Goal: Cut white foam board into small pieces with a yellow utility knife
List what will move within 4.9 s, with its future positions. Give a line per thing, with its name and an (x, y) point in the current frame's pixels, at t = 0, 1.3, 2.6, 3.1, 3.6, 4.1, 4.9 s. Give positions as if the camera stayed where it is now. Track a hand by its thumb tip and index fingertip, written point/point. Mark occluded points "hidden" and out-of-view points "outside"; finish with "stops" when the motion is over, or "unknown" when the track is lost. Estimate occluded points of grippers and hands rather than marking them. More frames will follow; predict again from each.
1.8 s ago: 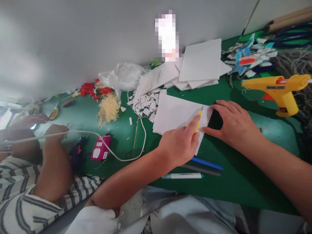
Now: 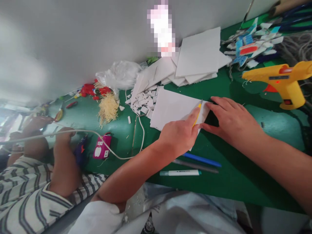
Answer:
yellow utility knife: (196, 116) (181, 147) (165, 161) (164, 153) (157, 138) (152, 137) (142, 134)
white foam board sheet: (176, 112) (176, 112) (176, 112) (186, 99) (186, 82) (176, 97) (185, 107)
left hand: (195, 127)/(195, 109) (173, 167)/(178, 149) (157, 179)/(167, 157) (155, 167)/(164, 148) (153, 149)/(157, 136) (169, 114)/(166, 103) (173, 117)/(174, 117)
right hand: (200, 122)/(203, 107) (199, 121)/(205, 106) (203, 117)/(208, 99) (203, 111)/(208, 110) (213, 102)/(217, 102) (204, 114)/(204, 113) (204, 118)/(201, 117)

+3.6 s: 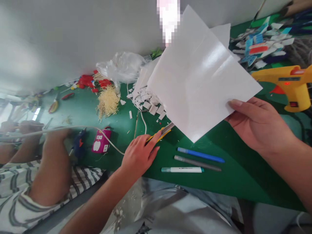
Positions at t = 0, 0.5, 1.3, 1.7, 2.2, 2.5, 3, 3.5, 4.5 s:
yellow utility knife: (160, 135) (156, 133) (147, 130) (147, 130) (147, 130) (147, 130) (167, 132) (159, 133) (214, 116)
white foam board sheet: (199, 77) (185, 92) (193, 103) (194, 105) (199, 107) (195, 93) (206, 95) (195, 105) (189, 98)
left hand: (155, 145)/(160, 132) (177, 110)/(172, 99) (181, 113)/(179, 114) (180, 113)/(178, 114) (182, 114)/(184, 116) (165, 100)/(169, 118) (160, 136)/(167, 128) (157, 137)/(165, 125) (202, 120)/(215, 104)
right hand: (223, 99)/(227, 100) (215, 111)/(212, 111) (216, 115)/(210, 114) (211, 125)/(209, 129) (217, 127)/(214, 130) (215, 108)/(215, 111) (215, 102)/(216, 112) (207, 130)/(231, 139) (219, 116)/(226, 111)

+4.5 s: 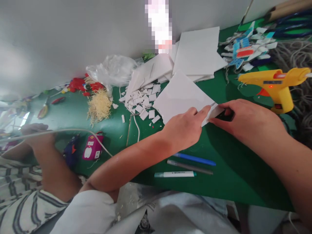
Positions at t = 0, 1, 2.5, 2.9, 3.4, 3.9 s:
yellow utility knife: (204, 120) (203, 116) (192, 117) (183, 115) (175, 111) (186, 122)
white foam board sheet: (181, 101) (183, 101) (177, 109) (176, 111) (171, 111) (176, 106)
left hand: (194, 124)/(207, 107) (188, 132)/(202, 113) (185, 123)/(196, 107) (183, 120)/(189, 104) (177, 116)/(180, 96) (175, 129)/(190, 113)
right hand: (211, 119)/(218, 113) (210, 120)/(220, 119) (205, 121)/(209, 115) (199, 126)/(205, 118) (196, 127)/(195, 117) (205, 115)/(204, 107)

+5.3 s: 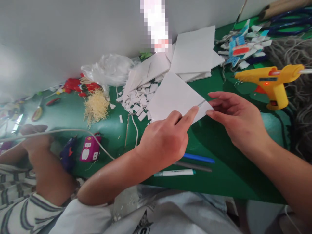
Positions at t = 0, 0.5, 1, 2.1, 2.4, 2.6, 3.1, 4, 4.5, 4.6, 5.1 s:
yellow utility knife: (195, 109) (195, 110) (192, 112) hidden hidden hidden hidden (182, 126) (171, 135) (167, 137) (160, 146)
white foam board sheet: (176, 101) (175, 101) (174, 103) (171, 111) stops
left hand: (179, 126)/(195, 108) (181, 128)/(195, 107) (179, 130)/(192, 110) (184, 128)/(196, 110) (186, 125)/(196, 109) (192, 124)/(195, 119) (182, 132)/(193, 115) (167, 140)/(186, 121) (156, 151)/(177, 129) (153, 153)/(175, 131) (144, 162)/(165, 142)
right hand: (203, 114)/(208, 97) (204, 113)/(207, 95) (203, 115)/(202, 99) (202, 115)/(194, 106) (200, 114)/(194, 109) stops

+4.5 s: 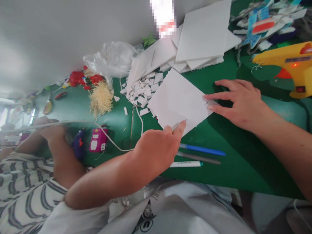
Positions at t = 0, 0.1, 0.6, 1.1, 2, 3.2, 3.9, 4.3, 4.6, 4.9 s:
yellow utility knife: (177, 126) (173, 129) (166, 137) (159, 146) (146, 161) (146, 161) (146, 161) (150, 147) (154, 126) (174, 110)
white foam board sheet: (178, 102) (178, 102) (178, 102) (178, 102) (178, 102) (153, 71) (220, 30) stops
white foam board strip: hidden hidden hidden hidden (188, 125) (201, 115) (196, 108) (192, 111) (193, 114) (193, 113)
left hand: (162, 142)/(184, 120) (159, 145)/(181, 123) (150, 153)/(171, 134) (143, 156)/(160, 140) (158, 138)/(159, 128) (140, 89)/(136, 99) (152, 138)/(147, 137) (144, 152)/(148, 148) (153, 133)/(158, 119) (167, 130)/(175, 112)
right hand: (207, 104)/(202, 99) (207, 105)/(203, 99) (207, 104)/(203, 99) (209, 105)/(203, 99) (207, 111)/(203, 102) (224, 96)/(227, 81) (221, 96)/(217, 93) (202, 112)/(194, 105) (199, 116)/(194, 109) (194, 120)/(194, 111)

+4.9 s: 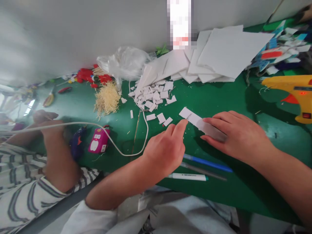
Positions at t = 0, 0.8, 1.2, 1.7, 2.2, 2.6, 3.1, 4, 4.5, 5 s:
yellow utility knife: (186, 121) (191, 121) (191, 121) (191, 122) (187, 125) (183, 132) (173, 155) stops
white foam board strip: (202, 125) (197, 123) (197, 123) (197, 123) (197, 123) (197, 123) (204, 119) (200, 132) (202, 129) (204, 130)
left hand: (175, 139)/(183, 122) (178, 140)/(189, 121) (178, 140)/(189, 121) (178, 141)/(189, 122) (173, 147)/(185, 127) (166, 153)/(181, 134) (184, 141)/(183, 130) (192, 130)/(194, 127) (172, 128)/(191, 109) (181, 129)/(189, 122)
right hand: (203, 132)/(203, 123) (203, 130)/(196, 125) (203, 129)/(194, 128) (203, 130)/(193, 127) (204, 128)/(195, 125) (203, 128)/(197, 125) (209, 124)/(205, 114) (209, 135)/(199, 115) (212, 133)/(203, 113) (211, 132)/(199, 116)

